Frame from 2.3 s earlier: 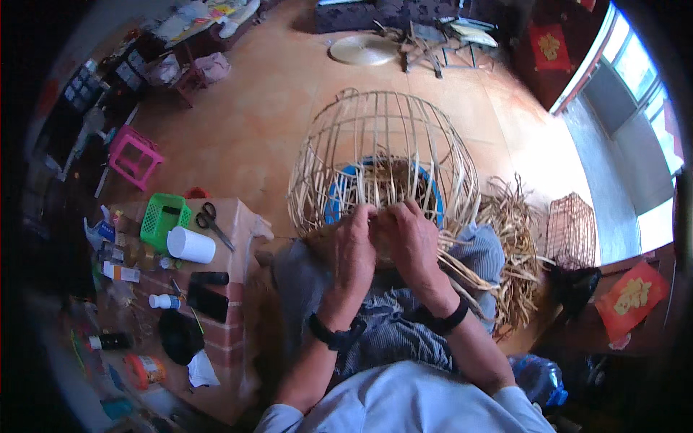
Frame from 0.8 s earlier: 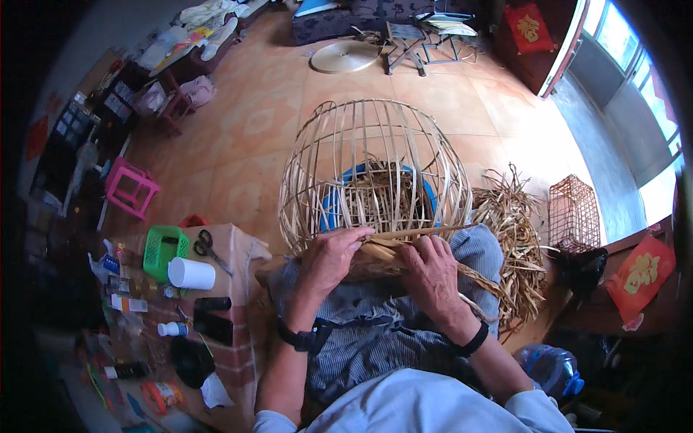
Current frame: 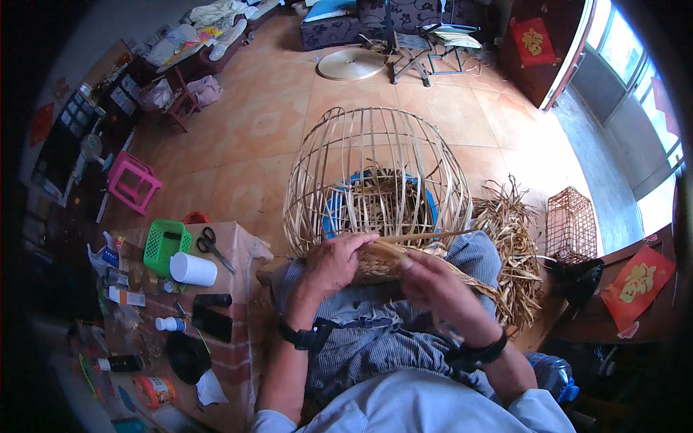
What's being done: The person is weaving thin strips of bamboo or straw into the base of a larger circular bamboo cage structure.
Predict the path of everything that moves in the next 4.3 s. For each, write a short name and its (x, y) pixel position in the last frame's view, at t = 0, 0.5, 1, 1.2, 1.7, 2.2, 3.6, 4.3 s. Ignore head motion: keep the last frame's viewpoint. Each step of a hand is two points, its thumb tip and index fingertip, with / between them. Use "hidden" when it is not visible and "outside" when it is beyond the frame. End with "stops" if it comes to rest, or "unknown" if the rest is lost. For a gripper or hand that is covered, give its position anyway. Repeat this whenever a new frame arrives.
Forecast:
straw weaving strips: (403, 250) (410, 220) (390, 183) (385, 185) (384, 186) (371, 195) (395, 237) (396, 234)
left hand: (368, 249)/(373, 237) (374, 248)/(370, 236) (377, 225)/(375, 217) (374, 225)/(372, 224) (378, 228)/(371, 232) (376, 223)/(372, 226) (369, 245)/(372, 225) (366, 242)/(382, 224)
right hand: (404, 261)/(398, 276) (372, 236)/(374, 230) (376, 190)/(376, 197) (376, 192)/(374, 190) (380, 211)/(379, 203) (380, 198)/(379, 188) (426, 231)/(430, 223) (416, 210)/(416, 209)

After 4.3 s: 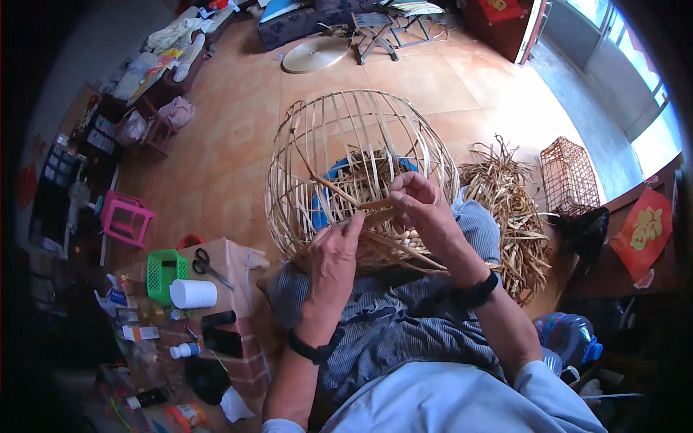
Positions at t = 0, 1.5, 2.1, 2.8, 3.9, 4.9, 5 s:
straw weaving strips: (379, 222) (403, 246) (392, 242) (400, 239) (413, 249) (404, 190) (397, 192)
left hand: (350, 235)/(362, 214) (361, 231)/(361, 221) (354, 229)/(363, 221) (354, 238)/(366, 222) (371, 240)/(372, 225) (361, 254)/(370, 219) (357, 262)/(366, 225)
right hand: (395, 193)/(395, 192) (460, 243)/(451, 263) (382, 243)/(395, 229) (387, 268)/(397, 251) (412, 280)/(406, 276) (374, 204)/(379, 204) (364, 207)/(371, 205)

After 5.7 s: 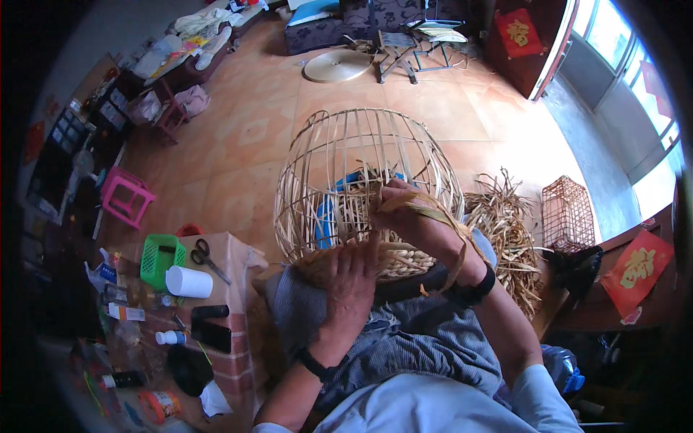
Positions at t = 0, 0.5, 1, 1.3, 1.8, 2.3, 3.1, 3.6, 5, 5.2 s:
straw weaving strips: (412, 206) (412, 243) (402, 267) (400, 274) (393, 266) (393, 257) (389, 249) (403, 248) (401, 241) (394, 260)
left hand: (367, 273)/(370, 237) (369, 270)/(375, 240) (367, 256)/(371, 228) (367, 250)/(373, 228) (371, 249)/(376, 232) (375, 248)/(375, 239) (290, 237)/(314, 249) (343, 294)/(348, 285) (316, 257)/(320, 252) (344, 259)/(355, 251)
right hand: (374, 220)/(376, 214) (386, 246)/(385, 237) (372, 250)/(378, 239) (373, 253)/(375, 238) (392, 257)/(396, 232) (388, 255)/(389, 240) (430, 254)/(427, 255) (441, 232)/(425, 243) (480, 240)/(464, 249) (415, 290)/(420, 299)

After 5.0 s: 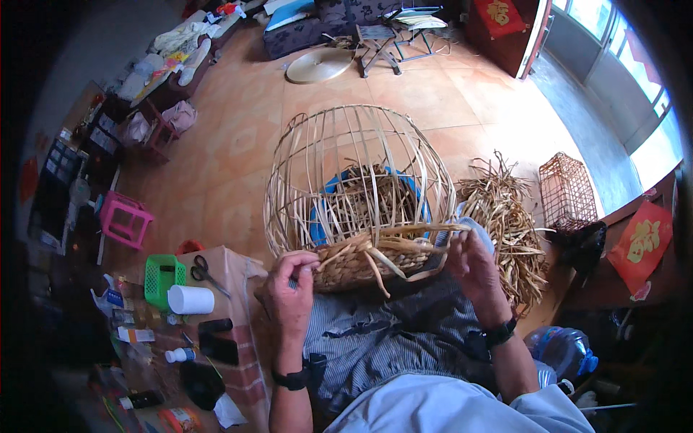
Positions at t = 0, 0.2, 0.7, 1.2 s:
straw weaving strips: (392, 240) (387, 259) (404, 254) (417, 249)
left hand: (307, 265)/(310, 259) (335, 263)/(345, 255) (345, 259)/(352, 243) (361, 258)/(358, 240)
right hand: (475, 230)/(459, 241) (413, 288)/(419, 296) (438, 291)/(440, 294) (524, 233)/(506, 228)

